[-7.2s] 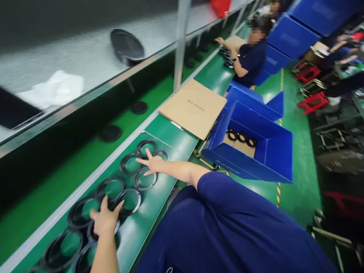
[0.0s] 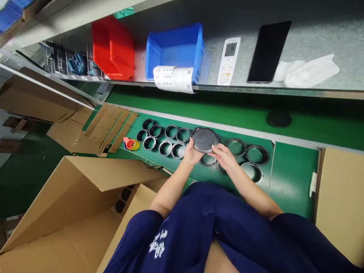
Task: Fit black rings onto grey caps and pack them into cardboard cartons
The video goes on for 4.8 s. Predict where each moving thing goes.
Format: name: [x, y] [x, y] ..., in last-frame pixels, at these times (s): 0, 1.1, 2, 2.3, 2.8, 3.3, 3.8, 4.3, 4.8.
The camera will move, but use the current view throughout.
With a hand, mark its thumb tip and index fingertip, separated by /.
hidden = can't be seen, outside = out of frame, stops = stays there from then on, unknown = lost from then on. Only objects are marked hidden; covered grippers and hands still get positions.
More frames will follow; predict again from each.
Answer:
round grey louvred cap: [205, 140] [233, 163] [248, 155] [259, 152] [266, 152] stops
round grey louvred cap: [279, 119] [279, 119] [279, 119] [279, 119] [279, 119] [251, 118] [236, 155] [232, 173] [235, 175]
left hand: [192, 137]/[202, 133] [220, 152]/[236, 150] [231, 152]/[237, 154] [220, 152]/[226, 155] [217, 152]/[224, 155] [222, 146]/[226, 146] [222, 145]/[236, 143] [219, 159]/[236, 162] [225, 167]/[233, 170]
right hand: [214, 147]/[216, 151] [255, 163]/[237, 158] [236, 164]/[246, 146] [246, 156]/[258, 143] [258, 145]/[265, 137] [253, 118]/[257, 124] [249, 156]/[243, 149] [250, 169]/[234, 160] [226, 184]/[235, 163]

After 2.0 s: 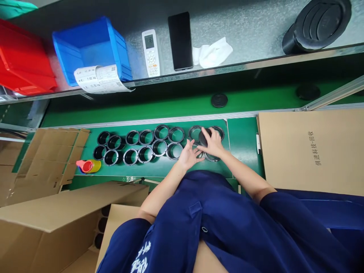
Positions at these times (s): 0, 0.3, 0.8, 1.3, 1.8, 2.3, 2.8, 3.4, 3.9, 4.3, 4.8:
round grey louvred cap: [206, 137] [217, 132] [221, 131] stops
round grey louvred cap: [219, 100] [219, 100] [219, 100] [201, 105] [187, 140] [186, 157] [197, 159] [214, 150] [213, 154] stops
round grey louvred cap: [308, 92] [308, 92] [308, 92] [308, 92] [308, 92] [308, 92] [308, 92] [308, 92] [308, 92] [286, 89] [193, 123]
left hand: [187, 139]/[196, 139] [181, 143]/[188, 144] [179, 144]/[186, 144] [182, 137]/[186, 136] [175, 134]/[186, 129] [172, 148]/[187, 146] [186, 155]/[196, 155] [173, 161]/[179, 160] unknown
right hand: [197, 148]/[202, 130] [207, 139]/[214, 124] [213, 127]/[218, 118] [203, 105]/[208, 109] [197, 137]/[193, 133] [197, 148]/[187, 145] [192, 169]/[195, 148] [202, 153]/[205, 141] [287, 91]/[280, 94] [284, 85]/[283, 89] [203, 131]/[197, 129]

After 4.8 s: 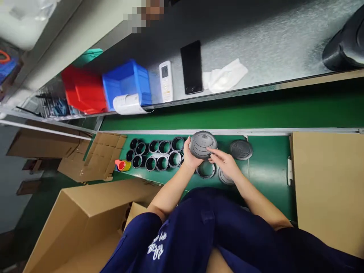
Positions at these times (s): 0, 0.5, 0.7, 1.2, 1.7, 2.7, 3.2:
round grey louvred cap: [241, 149] [241, 149] [241, 149] [241, 149] [241, 149] [185, 182] [152, 201]
round grey louvred cap: [202, 145] [185, 171] [180, 175] [186, 175] [213, 142] [219, 144] [115, 230]
left hand: [191, 135]/[205, 133] [172, 162]/[184, 162] [168, 165]/[181, 164] [177, 168]/[190, 167] [169, 176]/[176, 174] [222, 156]/[219, 135] [123, 230]/[108, 229]
right hand: [213, 155]/[208, 149] [191, 166]/[188, 164] [186, 169]/[185, 166] [185, 183]/[185, 162] [204, 143]/[211, 131] unknown

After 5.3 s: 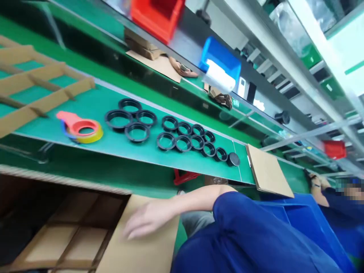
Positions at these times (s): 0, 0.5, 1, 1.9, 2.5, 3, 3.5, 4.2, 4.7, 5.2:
round grey louvred cap: [234, 159] [231, 157] [194, 177] [46, 257] [64, 240] hidden hidden hidden hidden hidden
right hand: [129, 237]/[127, 230] [236, 153]/[238, 156] unknown

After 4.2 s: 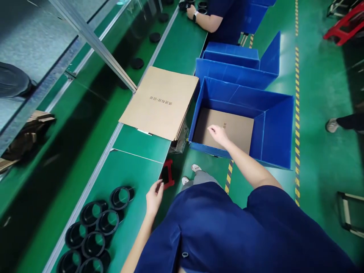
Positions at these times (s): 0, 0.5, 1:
printed cardboard liner sheet: [224, 133] [227, 129] [229, 126]
left hand: [162, 185]/[162, 182] [175, 206]/[175, 206] [176, 199]/[177, 195]

